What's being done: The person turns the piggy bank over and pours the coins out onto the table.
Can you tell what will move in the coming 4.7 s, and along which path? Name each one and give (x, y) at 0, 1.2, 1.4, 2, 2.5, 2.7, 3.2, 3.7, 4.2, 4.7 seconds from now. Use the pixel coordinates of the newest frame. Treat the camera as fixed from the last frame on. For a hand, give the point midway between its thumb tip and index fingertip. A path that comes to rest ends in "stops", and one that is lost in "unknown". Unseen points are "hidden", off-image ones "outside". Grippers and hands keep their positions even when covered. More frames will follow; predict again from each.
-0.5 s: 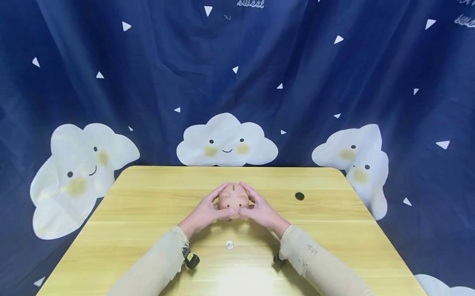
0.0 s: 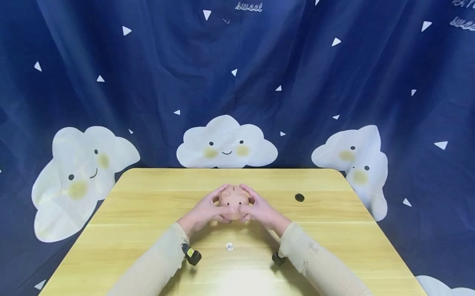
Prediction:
pink piggy bank: (234, 201) (234, 203) (234, 205) (235, 186) (235, 205) (234, 205) (234, 205) (236, 193) (234, 203) (233, 204)

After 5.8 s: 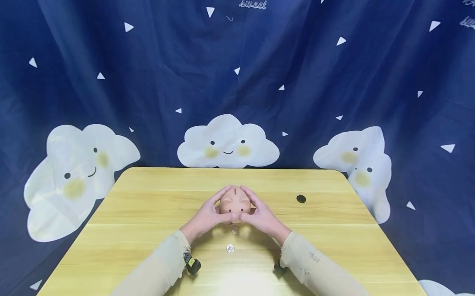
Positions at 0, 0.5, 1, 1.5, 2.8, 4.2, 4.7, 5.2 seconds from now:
pink piggy bank: (235, 204) (235, 204) (235, 204) (235, 205) (235, 198) (237, 195) (235, 203) (239, 181)
left hand: (232, 201) (232, 201) (232, 202) (232, 202) (231, 195) (232, 195) (231, 200) (234, 185)
right hand: (237, 201) (237, 201) (237, 201) (237, 201) (238, 195) (239, 194) (238, 200) (242, 185)

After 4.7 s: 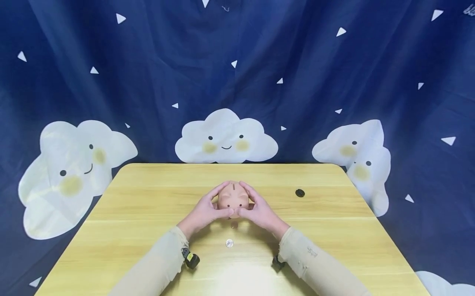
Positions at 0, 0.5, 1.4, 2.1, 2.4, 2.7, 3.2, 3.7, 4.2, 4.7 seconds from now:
pink piggy bank: (234, 199) (237, 177) (233, 197) (233, 199) (233, 198) (233, 191) (235, 192) (235, 186) (233, 194) (235, 186)
left hand: (229, 197) (232, 182) (230, 194) (230, 198) (230, 197) (229, 187) (231, 191) (231, 185) (230, 193) (232, 187)
right hand: (236, 196) (240, 181) (237, 193) (237, 197) (237, 196) (238, 187) (239, 191) (239, 185) (237, 192) (239, 186)

